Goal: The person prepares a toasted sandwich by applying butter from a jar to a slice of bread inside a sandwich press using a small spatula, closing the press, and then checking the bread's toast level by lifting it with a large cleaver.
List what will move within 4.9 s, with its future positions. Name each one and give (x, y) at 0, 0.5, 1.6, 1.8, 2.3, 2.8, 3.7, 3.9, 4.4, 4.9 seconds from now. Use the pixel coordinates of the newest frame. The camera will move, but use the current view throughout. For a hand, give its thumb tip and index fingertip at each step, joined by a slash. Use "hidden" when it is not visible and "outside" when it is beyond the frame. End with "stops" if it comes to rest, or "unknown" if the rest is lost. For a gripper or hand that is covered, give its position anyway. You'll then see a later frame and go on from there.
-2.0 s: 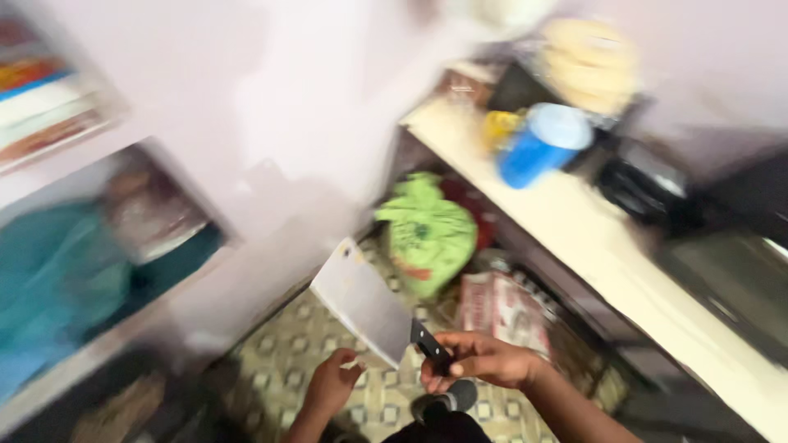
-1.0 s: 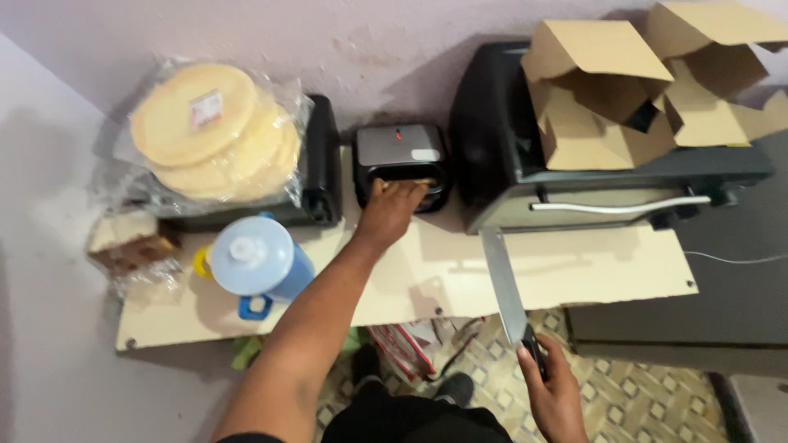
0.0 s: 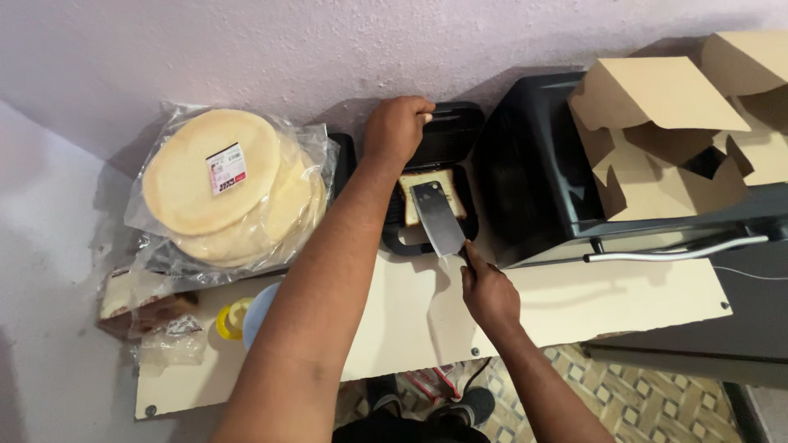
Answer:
large cleaver with black handle: (441, 224) (495, 269) (449, 234) (459, 254) (481, 288) (484, 249) (478, 268) (475, 257) (457, 250) (463, 235)
black and silver sandwich press: (431, 175) (461, 175) (427, 170) (427, 170) (427, 170) (427, 170) (427, 170) (427, 170) (427, 170) (445, 168)
toasted sandwich: (428, 194) (428, 194) (428, 192) (436, 211) (431, 260) (412, 202) (429, 196) (432, 190) (427, 191) (423, 199)
left hand: (429, 114)/(433, 106) (447, 155)/(451, 128) (414, 223)/(416, 204) (424, 214)/(413, 192) (434, 237)/(423, 236) (392, 199)/(394, 197) (402, 220)/(402, 220) (434, 210)/(422, 181) (415, 207)/(430, 193) (442, 128)/(444, 112)
right hand: (465, 270)/(469, 241) (514, 322)/(520, 288) (459, 265)/(468, 236) (475, 288)/(481, 258) (511, 315)/(506, 284) (498, 295)/(507, 267) (496, 320)/(504, 288) (490, 304)/(499, 276) (472, 292)/(481, 266) (482, 293)/(491, 266)

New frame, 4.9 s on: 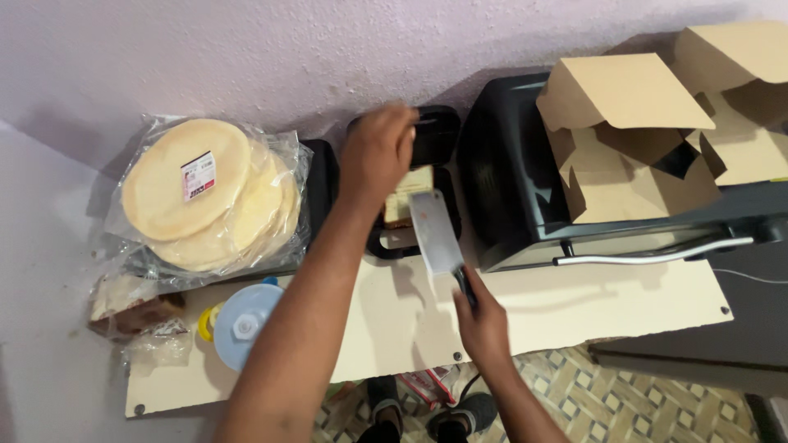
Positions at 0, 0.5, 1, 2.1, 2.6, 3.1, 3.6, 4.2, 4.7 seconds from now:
large cleaver with black handle: (437, 239) (410, 211) (426, 214) (407, 324) (389, 329) (361, 315) (328, 311) stops
black and silver sandwich press: (416, 172) (411, 177) (414, 186) (408, 178) (400, 174) stops
blue jug with white lid: (249, 326) (249, 326) (249, 326) (249, 326) (249, 326) (236, 357) (128, 407) (125, 389) (125, 389)
small yellow butter jar: (208, 325) (208, 325) (208, 325) (208, 325) (208, 325) (208, 325) (208, 325) (208, 325) (231, 325)
small yellow basting brush with cap: hidden (213, 324) (213, 324) (213, 324) (213, 324) (213, 324) (213, 324) (260, 317) (419, 207)
left hand: (408, 133)/(409, 117) (404, 139)/(407, 120) (408, 166)/(411, 140) (384, 130)/(382, 105) (231, 388)/(207, 384) (243, 392)/(229, 377) (141, 440)/(136, 437) (258, 356)/(198, 352) (263, 321)/(210, 316)
right hand: (458, 296)/(468, 269) (427, 253)/(435, 225) (440, 252)/(451, 228) (457, 351)/(455, 323) (440, 348)/(435, 326) (412, 334)/(408, 312) (251, 359)/(246, 306) (278, 309)/(274, 303) (438, 200)/(434, 196)

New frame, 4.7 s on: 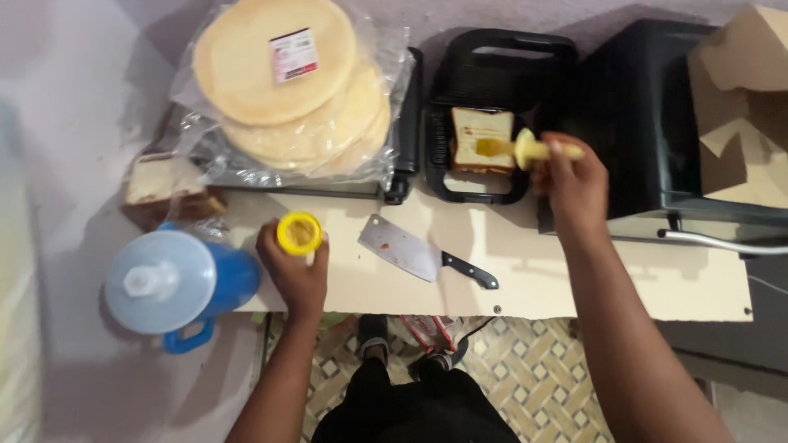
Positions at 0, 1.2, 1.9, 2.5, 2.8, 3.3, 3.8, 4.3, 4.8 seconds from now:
small yellow butter jar: (299, 235) (494, 204) (458, 222) (425, 233) (427, 237) (434, 234) (434, 227) (441, 218) (433, 220)
small yellow basting brush with cap: (526, 149) (501, 212) (513, 119) (515, 117) (499, 120) (500, 111) (521, 164) (499, 146) (520, 143)
left hand: (325, 238)/(274, 222) (490, 231)/(492, 183) (471, 243)/(445, 204) (439, 255)/(414, 213) (441, 260)/(417, 218) (449, 257)/(423, 212) (450, 250)/(424, 206) (453, 242)/(428, 198) (447, 242)/(423, 199)
right hand: (553, 145)/(544, 140) (512, 225)/(510, 214) (525, 136)/(526, 128) (526, 130)/(524, 122) (517, 126)/(513, 121) (519, 103)/(515, 102) (533, 181)/(529, 174) (516, 161)/(510, 149) (532, 143)/(533, 136)

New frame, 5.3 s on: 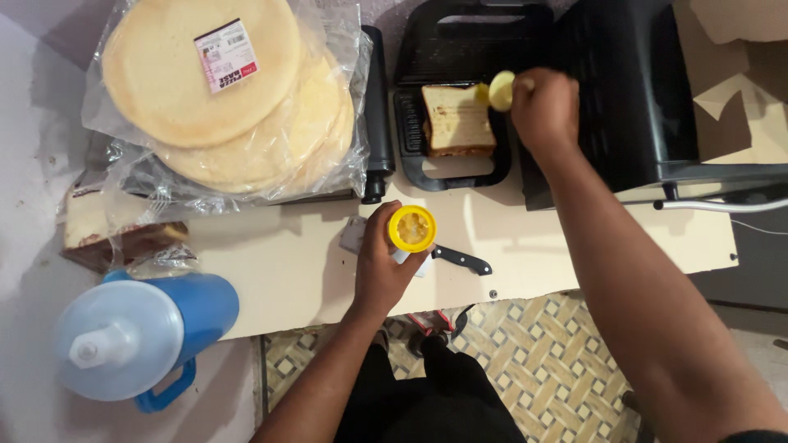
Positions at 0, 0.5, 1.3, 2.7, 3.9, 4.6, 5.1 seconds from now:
large cleaver with black handle: (357, 236) (357, 236) (432, 262) (510, 203) (525, 236) (468, 251) (397, 276)
black and silver sandwich press: (463, 89) (463, 89) (463, 89) (471, 119) (463, 118) (464, 137) (464, 137)
small yellow butter jar: (411, 230) (414, 252) (290, 269) stops
small yellow basting brush with cap: (501, 90) (456, 253) (283, 257) stops
left hand: (430, 246)/(397, 204) (418, 271)/(401, 227) (351, 322)/(315, 308) (498, 146)/(512, 105) (474, 193)/(491, 161) (408, 292)/(401, 263) (183, 373)/(99, 419)
right hand: (521, 74)/(518, 71) (470, 255)/(472, 240) (510, 301)/(515, 278) (541, 260)/(549, 226) (559, 297)/(564, 262) (523, 299)/(532, 273) (451, 293)/(448, 270)

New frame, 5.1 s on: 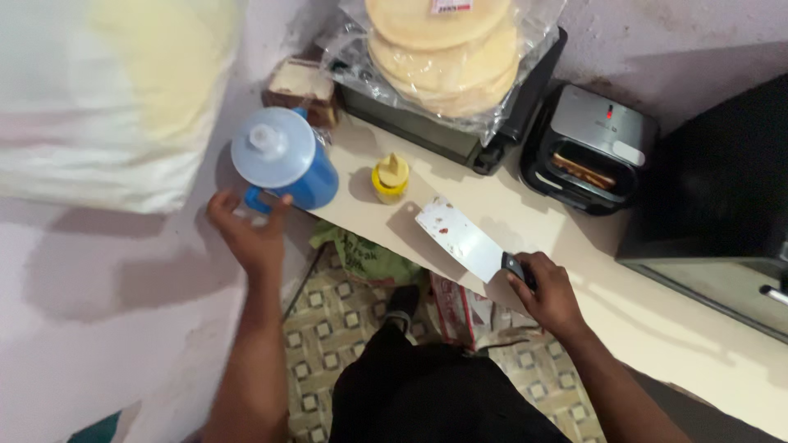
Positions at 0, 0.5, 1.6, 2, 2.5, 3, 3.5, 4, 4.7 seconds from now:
large cleaver with black handle: (465, 241) (520, 261) (572, 283) (575, 270) (575, 284) (582, 300) stops
blue jug with white lid: (284, 160) (361, 206) (669, 106) stops
left hand: (288, 201)/(230, 194) (327, 241)/(327, 229) (649, 130)/(621, 119) (521, 207)/(509, 201) (560, 175)/(532, 188) (557, 181)/(538, 192) stops
right hand: (506, 273)/(514, 255) (562, 308)/(573, 294) (611, 348)/(624, 336) (609, 331)/(624, 318) (606, 346)/(622, 334) (613, 365)/(628, 356) stops

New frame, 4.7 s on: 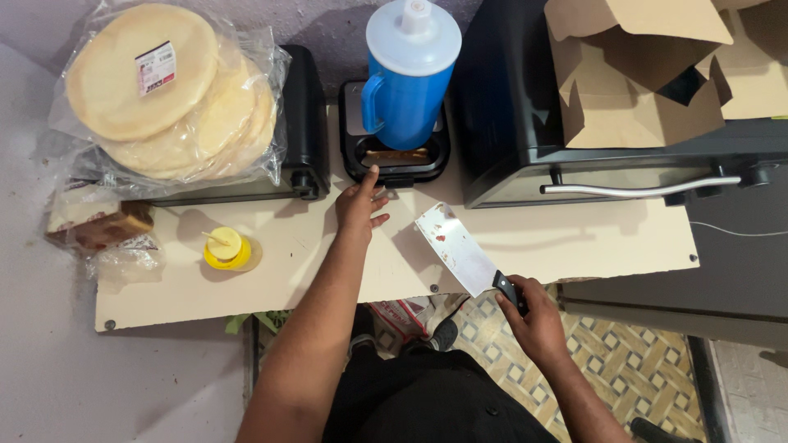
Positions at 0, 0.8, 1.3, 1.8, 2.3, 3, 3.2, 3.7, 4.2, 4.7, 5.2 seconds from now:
large cleaver with black handle: (459, 252) (443, 249) (359, 257) (317, 272) outside outside outside outside hidden hidden hidden
small yellow butter jar: (228, 252) (228, 252) (227, 250) (195, 253) (181, 256) stops
small yellow basting brush with cap: (223, 242) (223, 242) (219, 244) (178, 251) hidden hidden hidden hidden (161, 258) stops
brown striped cloth: hidden hidden hidden hidden outside outside outside outside (315, 301) (373, 211) (394, 235)
left hand: (376, 169)/(375, 185) (346, 232)/(333, 229) (251, 246)/(184, 255) (209, 263)/(144, 269) outside outside outside outside outside (317, 361)/(324, 344) (351, 182)/(371, 190)
right hand: (498, 297)/(507, 282) (487, 290)/(493, 271) (408, 281)/(409, 260) (359, 301)/(364, 280) outside outside outside outside (299, 339)/(308, 309) (368, 239)/(360, 215) (391, 257)/(381, 246)

